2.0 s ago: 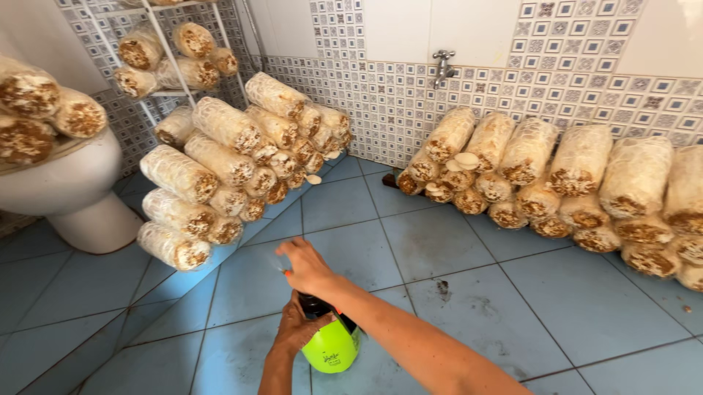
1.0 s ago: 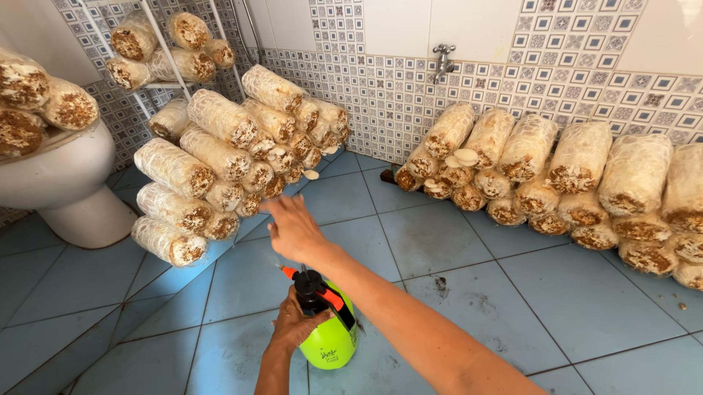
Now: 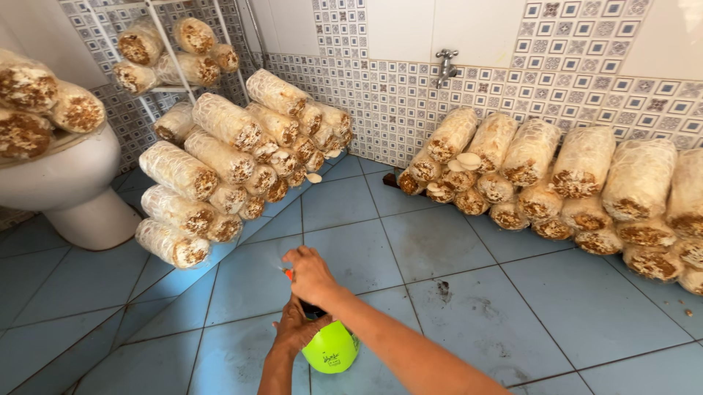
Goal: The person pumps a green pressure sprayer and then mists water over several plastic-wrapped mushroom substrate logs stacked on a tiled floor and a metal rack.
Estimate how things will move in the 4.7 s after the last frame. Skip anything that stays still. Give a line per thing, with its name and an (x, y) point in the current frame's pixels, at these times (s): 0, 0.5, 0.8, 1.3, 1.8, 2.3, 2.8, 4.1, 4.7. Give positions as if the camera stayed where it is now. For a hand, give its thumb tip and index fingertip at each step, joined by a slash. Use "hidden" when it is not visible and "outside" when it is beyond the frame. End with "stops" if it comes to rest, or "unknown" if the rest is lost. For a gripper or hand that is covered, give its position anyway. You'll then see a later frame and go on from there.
green pressure sprayer: (326, 334) (325, 330) (332, 328) (336, 330) (332, 328) (337, 325) stops
left hand: (336, 320)/(309, 293) (335, 315)/(315, 292) (341, 319)/(325, 283) (348, 306)/(325, 284) stops
right hand: (296, 273)/(285, 259) (290, 255)/(283, 247) (304, 263)/(297, 246) (311, 265)/(300, 258) (300, 248)/(291, 241) (293, 223)/(278, 204) (301, 234)/(283, 216) (296, 226)/(278, 209) (302, 234)/(283, 216)

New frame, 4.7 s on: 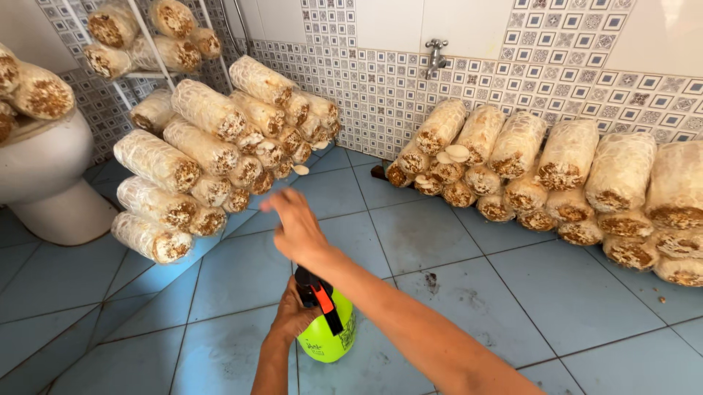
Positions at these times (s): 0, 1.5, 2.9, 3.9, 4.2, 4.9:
right hand: (289, 229)/(269, 211) (289, 228)/(274, 215) (287, 234)/(274, 222) (299, 255)/(280, 239) (279, 216)/(264, 202) (289, 266)/(303, 240)

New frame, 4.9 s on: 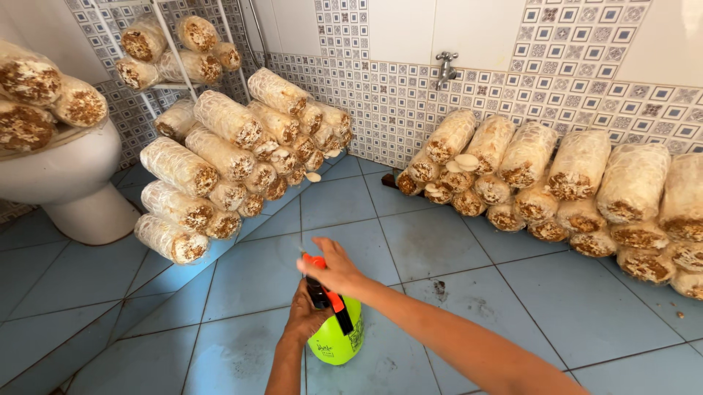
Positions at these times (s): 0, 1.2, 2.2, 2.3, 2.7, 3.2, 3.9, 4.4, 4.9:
green pressure sprayer: (333, 320) (376, 332) (322, 325) (320, 327) (323, 330) (323, 334) (324, 335) (324, 336) (335, 333)
left hand: (341, 305)/(326, 278) (304, 266)/(308, 258) (291, 276)/(296, 271) (285, 279)/(288, 274) (285, 272)/(289, 272) (283, 270)/(287, 278) (286, 274)/(289, 276) (288, 275)/(286, 281) (304, 270)/(303, 277)
right hand: (301, 264)/(316, 240) (373, 308)/(374, 284) (320, 303)/(327, 302) (318, 305)/(325, 304) (326, 313)/(329, 310) (323, 320)/(327, 314) (330, 323)/(329, 314) (329, 325)/(329, 315) (344, 325)/(342, 314)

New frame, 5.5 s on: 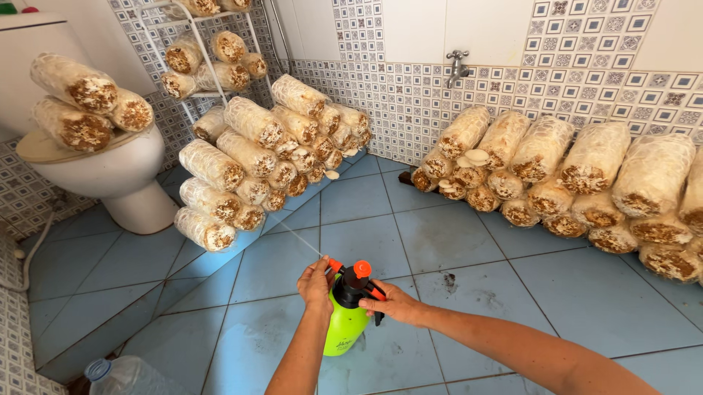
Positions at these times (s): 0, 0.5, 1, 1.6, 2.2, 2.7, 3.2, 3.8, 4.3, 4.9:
green pressure sprayer: (346, 312) (345, 312) (342, 312) (331, 309) (311, 302) (312, 303) stops
left hand: (326, 257)/(327, 261) (323, 259)/(324, 263) (320, 258)/(320, 263) (303, 255)/(303, 256) (280, 257)/(280, 257) (281, 254)/(281, 258) (284, 255)/(282, 260) (291, 256)/(291, 260) stops
right hand: (360, 303)/(356, 294) (358, 306)/(355, 295) (355, 305)/(352, 295) (335, 296)/(335, 289) (313, 292)/(316, 281) (314, 293)/(317, 282) (318, 297)/(319, 286) (327, 298)/(327, 289) stops

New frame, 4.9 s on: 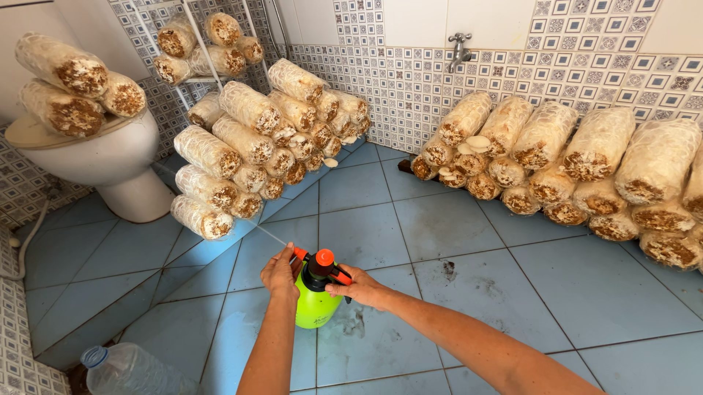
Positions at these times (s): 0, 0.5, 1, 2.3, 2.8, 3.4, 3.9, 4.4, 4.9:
left hand: (290, 244)/(289, 250) (297, 244)/(296, 249) (315, 248)/(310, 249) (316, 253)/(312, 253) (316, 252)/(312, 253) (318, 253)/(315, 253) (318, 252)/(315, 253) (308, 247)/(307, 248) (302, 247)/(300, 248)
right hand: (325, 290)/(324, 273) (330, 290)/(327, 277) (341, 297)/(338, 279) (344, 306)/(344, 293) (344, 307)/(344, 294) (347, 310)/(346, 297) (341, 304)/(357, 280) (330, 296)/(339, 266) (324, 281)/(332, 240)

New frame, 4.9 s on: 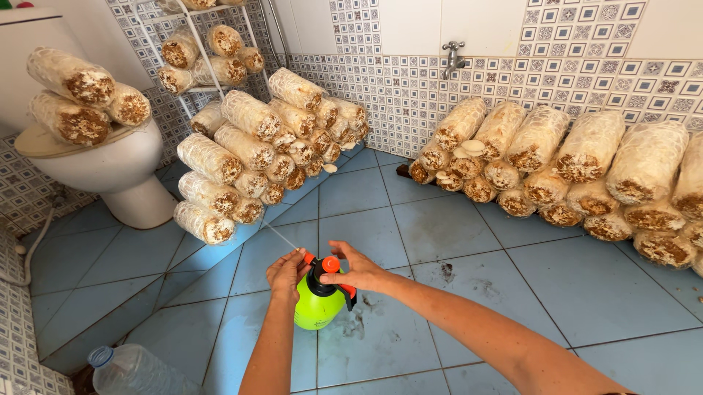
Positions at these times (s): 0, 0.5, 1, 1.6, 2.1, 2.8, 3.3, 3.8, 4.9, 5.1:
left hand: (302, 250)/(299, 251) (301, 250)/(303, 252) (298, 251)/(297, 252) (302, 250)/(300, 252) (298, 251)/(295, 252) (244, 234)/(255, 232) (240, 239)/(247, 237) (243, 231)/(257, 227) unknown
right hand: (323, 282)/(331, 242) (295, 249)/(296, 234) (273, 255)/(285, 241) (300, 239)/(306, 243) (309, 292)/(304, 252) (316, 295)/(306, 260) (317, 294)/(308, 261) (324, 288)/(316, 255) stops

